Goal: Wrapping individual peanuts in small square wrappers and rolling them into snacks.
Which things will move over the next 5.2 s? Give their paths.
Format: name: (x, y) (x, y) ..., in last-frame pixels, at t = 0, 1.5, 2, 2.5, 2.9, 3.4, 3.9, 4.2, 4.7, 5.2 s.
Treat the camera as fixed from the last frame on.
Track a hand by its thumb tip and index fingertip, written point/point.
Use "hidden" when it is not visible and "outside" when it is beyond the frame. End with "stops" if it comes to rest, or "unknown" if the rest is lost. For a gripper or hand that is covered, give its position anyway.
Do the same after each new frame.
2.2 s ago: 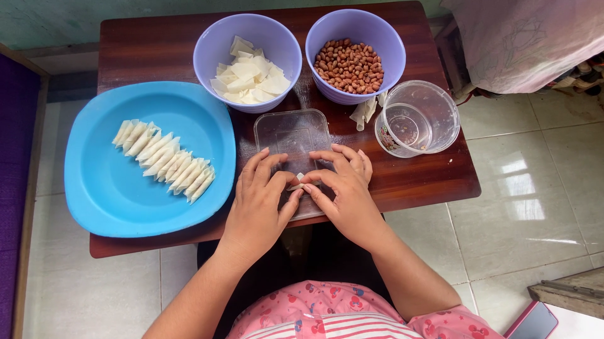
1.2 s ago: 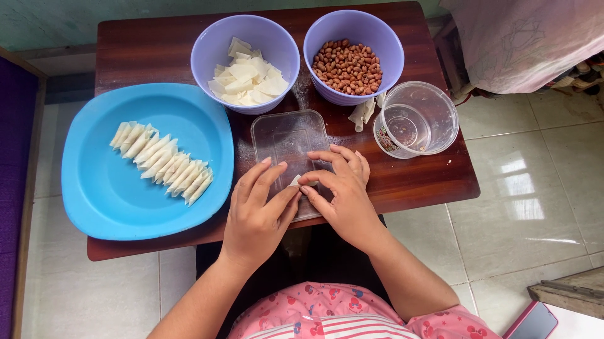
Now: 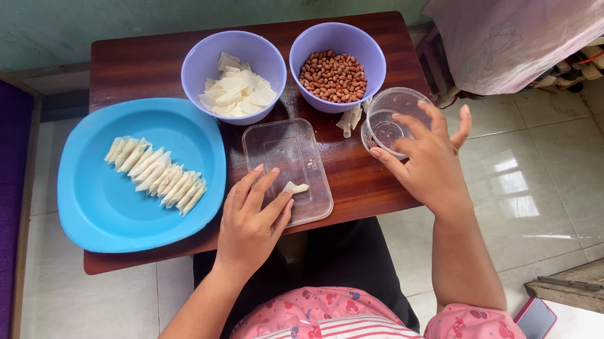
rolled white peanut wrapper: (295, 188) (292, 189) (293, 187) (289, 186) (287, 184) (285, 183) (285, 181) (287, 181) (287, 182) (294, 182)
right hand: (372, 151)/(393, 162) (300, 195)/(291, 185) (295, 200)/(294, 187) (291, 190)/(297, 187) (291, 185)/(296, 181) stops

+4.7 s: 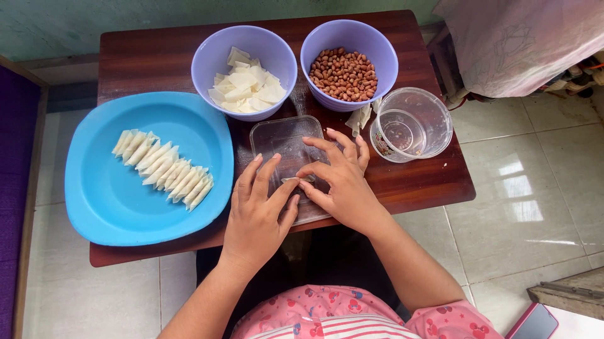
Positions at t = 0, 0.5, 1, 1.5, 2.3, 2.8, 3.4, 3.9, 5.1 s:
rolled white peanut wrapper: (295, 180) (303, 180) (294, 193) (296, 192) (297, 188) (298, 190) (246, 220) (107, 160) (131, 153)
left hand: (295, 195)/(294, 183) (295, 196)/(293, 182) (298, 196)/(292, 191) (295, 195)/(291, 191) (294, 194)/(291, 191) (298, 194)/(296, 186) (249, 226)/(249, 217) (106, 163)/(106, 162) (124, 158)/(124, 153)
right hand: (300, 185)/(301, 178) (300, 185)/(302, 178) (297, 192)/(301, 189) (301, 196)/(299, 190) (300, 194)/(299, 190) (302, 194)/(302, 189) (251, 226)/(250, 220) (117, 159)/(117, 155) (142, 147)/(137, 146)

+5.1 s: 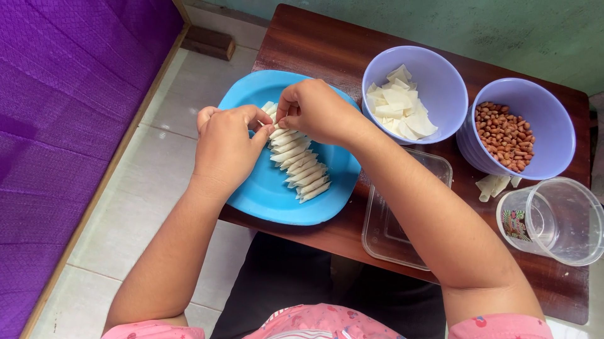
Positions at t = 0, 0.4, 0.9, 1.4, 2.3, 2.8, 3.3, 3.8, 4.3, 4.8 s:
small square white wrapper: hidden hidden hidden hidden hidden (402, 96) (411, 97) (395, 104) (395, 106) (438, 99)
left hand: (268, 129)/(268, 123) (268, 127)/(270, 124) (327, 136)/(325, 132) (387, 115)/(380, 127) (405, 100)/(405, 99) (417, 76)/(418, 82) (412, 107)/(423, 83) (395, 90)/(401, 89) (389, 109)/(398, 93) (462, 106)/(453, 94)
right hand: (285, 124)/(281, 121) (285, 123)/(282, 119) (412, 114)/(405, 111) (448, 124)/(439, 130) (422, 121)/(431, 122) (443, 93)/(433, 90) (446, 101)/(431, 87) (426, 121)/(419, 107) (416, 128)/(415, 119) (475, 101)/(461, 84)

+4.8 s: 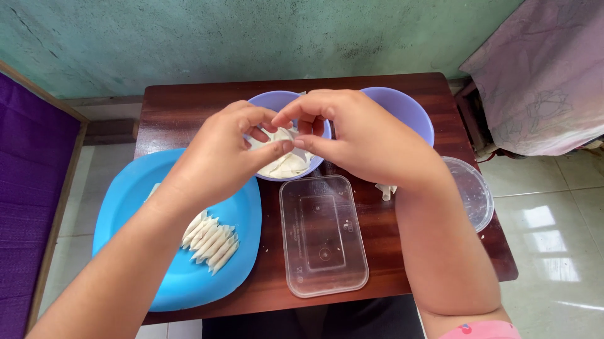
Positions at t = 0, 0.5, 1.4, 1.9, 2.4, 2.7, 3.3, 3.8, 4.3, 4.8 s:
small square white wrapper: (286, 137) (323, 246) (327, 264) (327, 252) stops
left hand: (293, 143)/(290, 132) (330, 263)/(327, 223) (312, 275)/(317, 247) (329, 278)/(320, 260) (328, 259)/(323, 250) (327, 261)/(323, 253) (371, 234)/(359, 237) (369, 142)/(363, 140) (356, 136)/(360, 141) (354, 136)/(359, 139)
right hand: (290, 142)/(275, 130) (335, 246)/(318, 219) (326, 257)/(314, 224) (340, 258)/(335, 251) (334, 266)/(335, 254) (338, 264)/(335, 256) (389, 238)/(387, 232) (398, 126)/(396, 120) (386, 124)/(389, 128) (382, 133)/(384, 132)

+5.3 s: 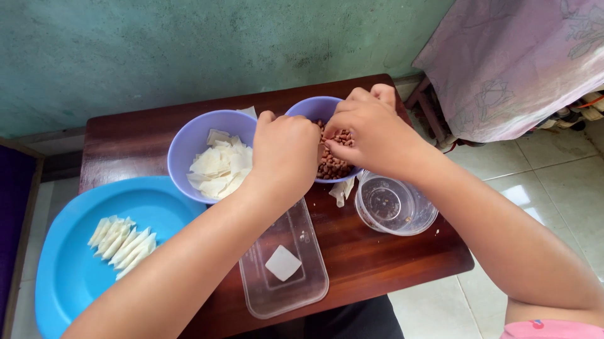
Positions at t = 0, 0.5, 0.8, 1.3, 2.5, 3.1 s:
reddish-brown peanut: (327, 140) (302, 254) (295, 254) (286, 267) (287, 270) (283, 266)
left hand: (305, 148)/(307, 153) (298, 265)/(298, 254) (277, 263)/(287, 254) (279, 273)/(280, 265) (279, 274)/(282, 263) (273, 271)/(280, 260)
right hand: (327, 147)/(333, 140) (303, 258)/(306, 256) (296, 257)/(297, 255) (288, 269)/(288, 266) (288, 274)/(288, 269) (288, 268)/(284, 265)

